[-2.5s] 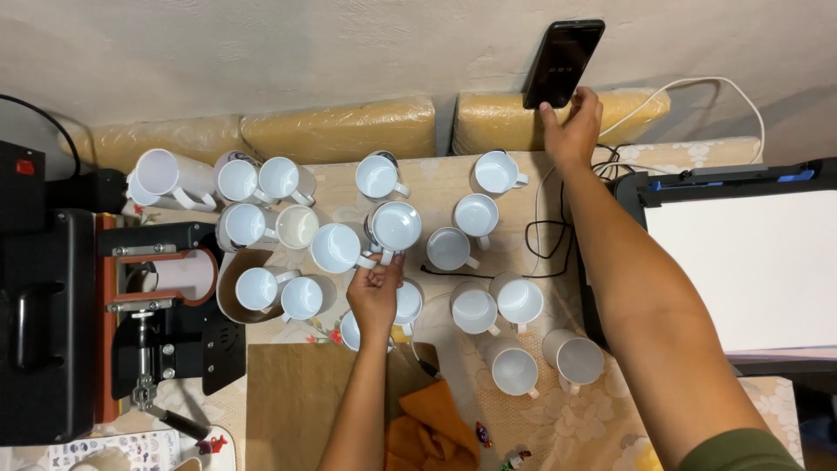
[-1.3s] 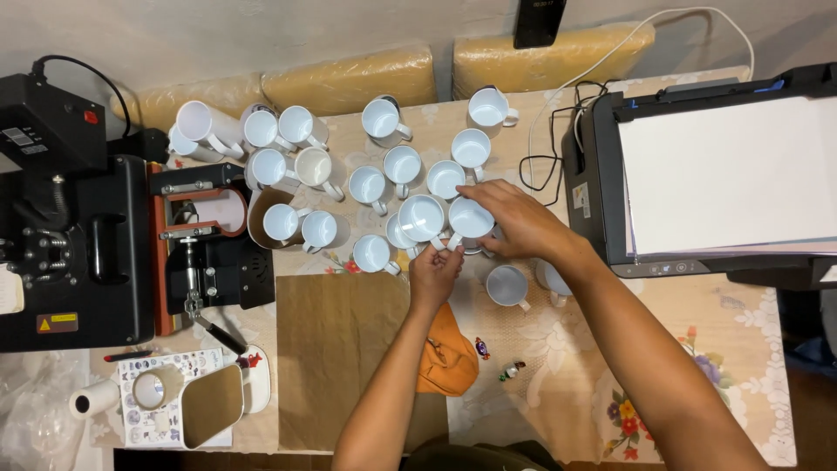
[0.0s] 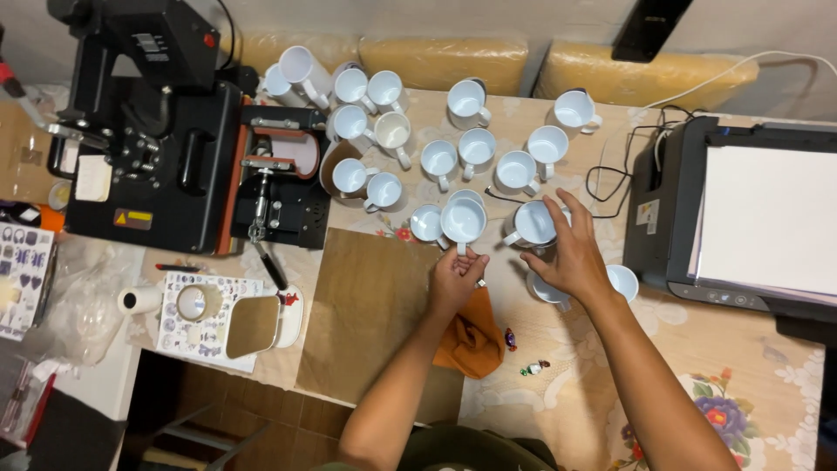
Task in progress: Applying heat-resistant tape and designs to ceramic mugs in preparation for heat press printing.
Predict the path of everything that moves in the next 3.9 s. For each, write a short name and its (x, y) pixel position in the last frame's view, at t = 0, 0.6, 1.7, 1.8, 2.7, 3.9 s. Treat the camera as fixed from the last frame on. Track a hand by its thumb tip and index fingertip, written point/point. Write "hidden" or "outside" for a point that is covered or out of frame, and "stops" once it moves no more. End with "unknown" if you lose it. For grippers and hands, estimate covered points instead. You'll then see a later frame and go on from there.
white ceramic mug: (463, 221) (389, 294) (365, 303) stops
white ceramic mug: (349, 175) (349, 175) (344, 175) (338, 172) (375, 307) (524, 394)
small brown wrap sheet: (331, 170) (331, 170) (331, 188) (324, 184) (359, 313) (517, 401)
left hand: (486, 258)/(476, 259) (395, 315)/(390, 326) (359, 261)/(345, 240) (358, 248)/(342, 227) (367, 276)/(402, 262) (522, 374)/(545, 355)
right hand: (525, 257)/(545, 197) (408, 264)/(410, 226) (369, 194)/(365, 160) (364, 191)/(359, 157) (383, 316)/(398, 276) (499, 420)/(556, 341)

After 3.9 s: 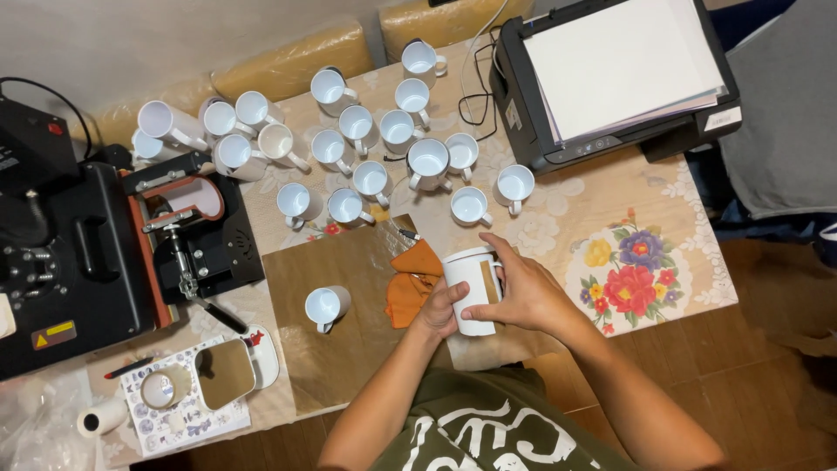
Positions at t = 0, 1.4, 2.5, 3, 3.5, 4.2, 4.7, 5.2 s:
white ceramic mug: (473, 288) (464, 275) (455, 268) (444, 270) (433, 270) (429, 265) (456, 250) (524, 232)
small brown wrap sheet: (468, 293) (459, 282) (446, 276) (438, 277) (429, 278) (425, 272) (452, 268) (512, 244)
left hand: (473, 281)/(487, 259) (461, 273)/(467, 241) (452, 256)/(464, 231) (442, 256)/(445, 237) (443, 260)/(433, 239) (452, 261)/(430, 240) (481, 276)/(441, 226) (475, 302)/(459, 277)
right hand: (465, 319)/(483, 238) (492, 274)/(490, 245) (459, 317)/(469, 253) (446, 312)/(460, 247) (443, 292)/(460, 264) (447, 294)/(464, 267) (472, 272)/(491, 271) (522, 253)/(542, 260)

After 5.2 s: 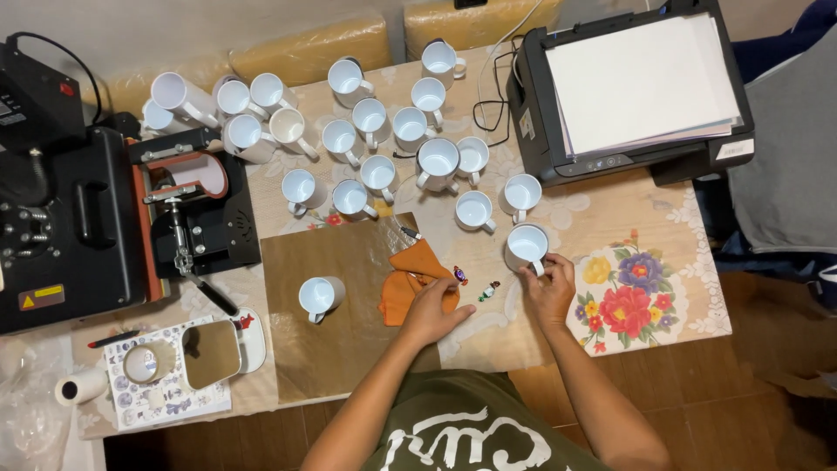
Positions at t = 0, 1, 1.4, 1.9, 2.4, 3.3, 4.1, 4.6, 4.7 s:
white ceramic mug: (320, 294) (322, 294) (324, 290) (470, 271) (502, 253) stops
white ceramic mug: (527, 246) (543, 242) stops
small brown wrap sheet: (514, 256) (526, 240) (528, 240) (529, 241) (554, 216) stops
orange cloth: (413, 284) (413, 284) (413, 284) (413, 284) (413, 284) (421, 286) (453, 315) (633, 275) (651, 260)
left hand: (472, 311)/(459, 284) (343, 319)/(312, 315) (345, 303)/(333, 317) (477, 293)/(463, 284) (495, 273)/(489, 267) (434, 327)/(432, 284) (452, 322)/(446, 295) (648, 260)/(611, 243) (661, 242)/(632, 234)
right hand: (523, 267)/(542, 275) (536, 263)/(549, 270) (532, 265)/(550, 268) (529, 268)/(549, 267) (544, 267)/(564, 235) (465, 300)/(449, 278) (535, 334)/(528, 322) (539, 339)/(535, 330) (555, 341)/(555, 337)

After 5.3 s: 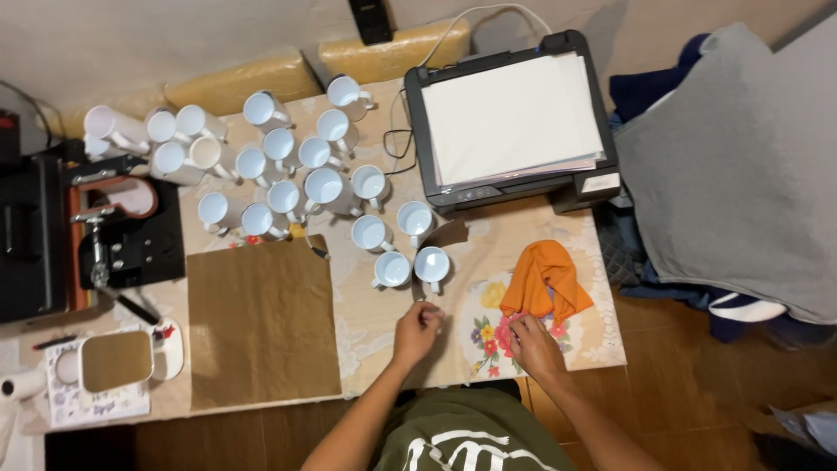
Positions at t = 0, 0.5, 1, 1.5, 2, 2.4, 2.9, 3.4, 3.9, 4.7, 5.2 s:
white ceramic mug: (324, 187) (324, 187) (324, 187) (324, 187) (324, 187) (324, 187) (324, 187) (333, 188) (322, 264) (367, 273) (367, 273)
small brown wrap sheet: (449, 234) (446, 236) (428, 251) (420, 246) (432, 246) (434, 241) (442, 243) stops
left hand: (441, 316)/(436, 310) (401, 299)/(385, 278) (423, 302)/(420, 303) (427, 296)/(426, 294) (428, 295)/(426, 286) (427, 290)/(428, 276) (344, 284)/(343, 276) (347, 218)/(338, 205) (333, 286)/(329, 280) (330, 256)/(320, 258) (334, 250)/(329, 253)
right hand: (512, 336)/(509, 328) (465, 264)/(453, 245) (458, 284)/(449, 247) (414, 278)/(453, 252) (420, 296)/(458, 257) (424, 293)/(459, 258) (450, 301)/(481, 276) (395, 351)/(416, 332) (383, 350)/(393, 336) (400, 348)/(409, 337) (378, 294)/(378, 284)

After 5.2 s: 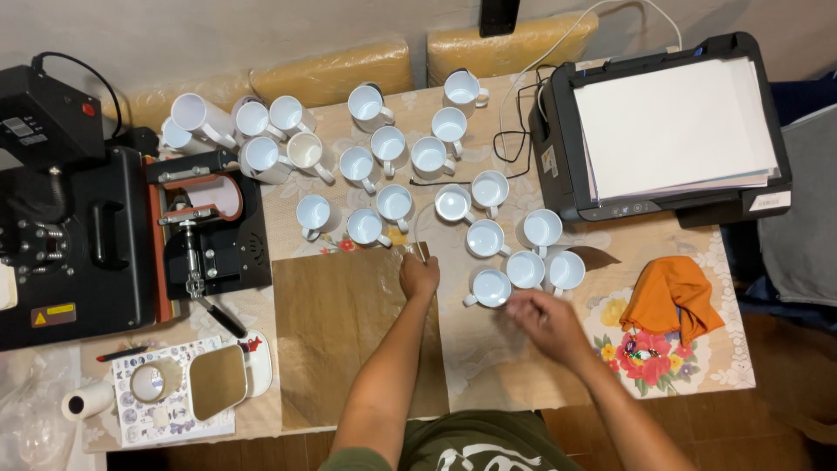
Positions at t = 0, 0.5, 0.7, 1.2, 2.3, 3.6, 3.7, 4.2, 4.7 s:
white USB cable: (420, 249) (423, 242) (420, 230) (422, 217) (591, 195) (602, 224) (598, 222) (592, 218) (480, 172)
black cable: (510, 148) (508, 146) (507, 146) (498, 150) (592, 172) (575, 187) (572, 188) (566, 186) (585, 174)
left hand: (429, 259)/(422, 262) (437, 268)/(430, 264) (438, 255)/(429, 252) (435, 238)/(427, 238) (485, 289)/(481, 276) (597, 382)/(587, 374) (567, 381)/(564, 376) (450, 372)/(454, 376) (373, 369)/(377, 370)
right hand: (511, 315)/(508, 303) (512, 172)/(498, 167) (507, 176)/(499, 178) (500, 167)/(494, 163) (574, 189)/(595, 189) (625, 284)/(622, 275) (628, 280)/(624, 269) (623, 272)/(618, 265) (554, 312)/(558, 310)

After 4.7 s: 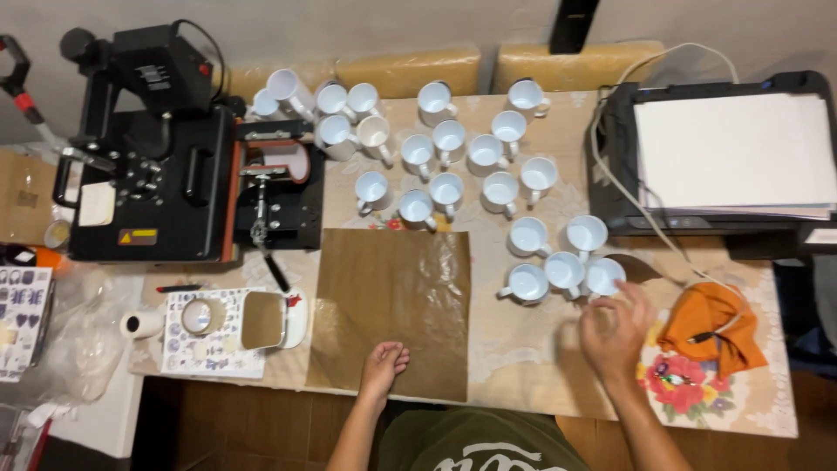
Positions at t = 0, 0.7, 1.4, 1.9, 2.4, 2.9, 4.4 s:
white-framed stand mirror: (272, 319) (272, 319) (274, 322) (307, 314) (360, 290) (219, 411) (6, 460)
left hand: (399, 344)/(402, 346) (290, 362)/(291, 360) (307, 314)/(297, 315) (348, 335)/(343, 318) (386, 294)/(391, 285) (259, 397)/(256, 388) (88, 461)/outside
right hand: (590, 307)/(594, 305) (339, 358)/(341, 348) (350, 377)/(355, 367) (410, 360)/(418, 352) (449, 321)/(452, 312) (407, 337)/(401, 327) (285, 365)/(294, 362)

